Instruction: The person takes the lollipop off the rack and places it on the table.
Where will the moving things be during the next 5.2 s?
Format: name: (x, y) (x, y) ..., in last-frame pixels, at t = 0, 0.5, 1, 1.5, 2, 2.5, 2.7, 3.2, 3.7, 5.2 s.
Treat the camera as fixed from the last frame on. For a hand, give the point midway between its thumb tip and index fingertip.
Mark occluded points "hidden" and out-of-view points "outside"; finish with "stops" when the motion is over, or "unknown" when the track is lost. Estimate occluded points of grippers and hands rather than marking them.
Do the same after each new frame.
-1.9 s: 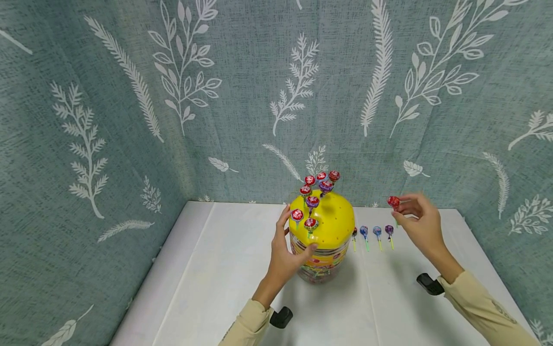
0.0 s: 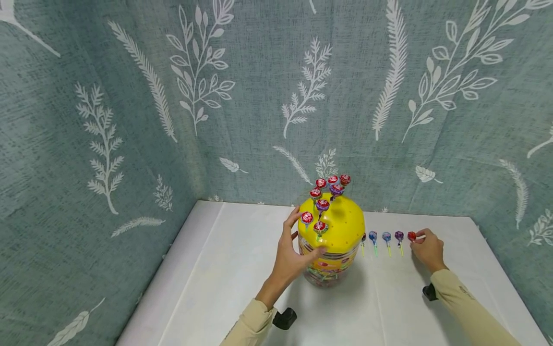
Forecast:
dark red lollipop: (345, 180) (345, 180) (345, 180) (345, 180) (345, 180) (345, 180) (345, 180) (346, 180) (354, 166) (410, 196)
right hand: (406, 239) (410, 232) (404, 216) (394, 206) (375, 200) (355, 186) (345, 184) (337, 185) (346, 171) (403, 200)

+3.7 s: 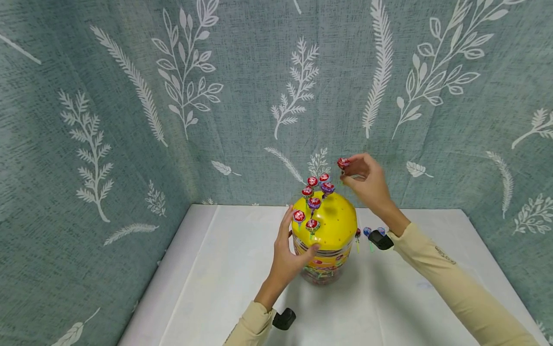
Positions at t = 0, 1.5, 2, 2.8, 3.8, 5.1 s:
dark red lollipop: (343, 163) (399, 192) (411, 201) (420, 215) (419, 230) (423, 232)
right hand: (336, 169) (392, 196) (405, 206) (416, 220) (417, 236) (406, 210)

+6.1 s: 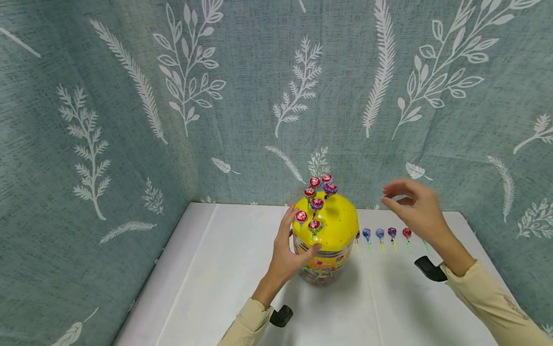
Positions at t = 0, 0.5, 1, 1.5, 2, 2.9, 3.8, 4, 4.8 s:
blue lollipop: (327, 179) (327, 179) (327, 179) (327, 177) (341, 174) (368, 198) (369, 223) (368, 227) (363, 245)
right hand: (375, 194) (347, 181) (323, 180) (322, 181) (336, 178) (361, 204) (363, 227) (361, 231) (357, 249)

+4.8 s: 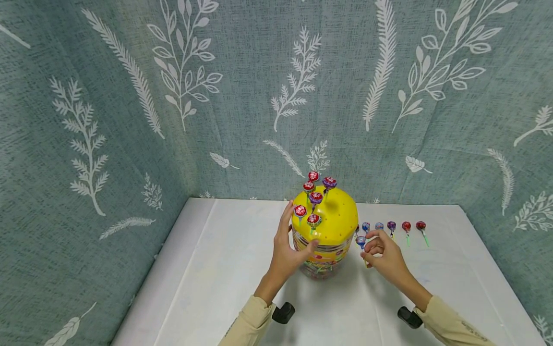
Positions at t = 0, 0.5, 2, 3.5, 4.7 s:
blue lollipop: (361, 241) (358, 251) (350, 257) stops
purple lollipop: (329, 183) (329, 183) (329, 183) (329, 183) (364, 187)
right hand: (355, 245) (353, 254) (357, 247) (334, 189) (355, 191)

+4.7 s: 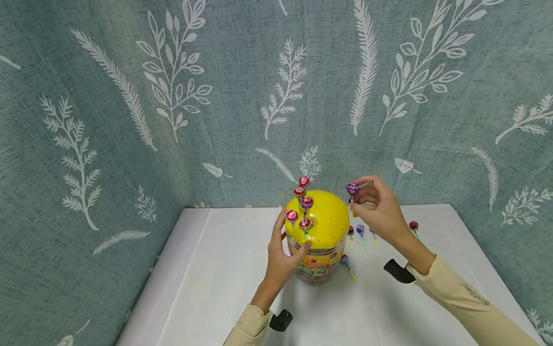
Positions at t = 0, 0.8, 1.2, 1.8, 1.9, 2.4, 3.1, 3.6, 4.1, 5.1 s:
purple lollipop: (352, 189) (361, 231) (365, 245) (370, 259) stops
right hand: (344, 193) (355, 234) (359, 246) (364, 261) (363, 261) (361, 255) (359, 226) (356, 210) (341, 206) (297, 226)

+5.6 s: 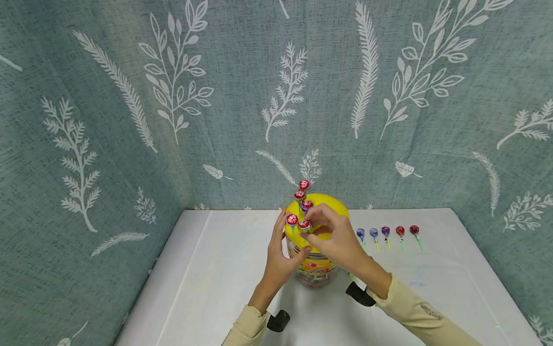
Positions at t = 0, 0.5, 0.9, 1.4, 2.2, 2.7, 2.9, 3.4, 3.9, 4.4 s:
green lollipop: (305, 226) (325, 212) (344, 213) (364, 223) (382, 237) (385, 247) (385, 250) (384, 257) stops
right hand: (296, 227) (319, 214) (337, 217) (357, 226) (372, 238) (377, 246) (377, 251) (376, 258) stops

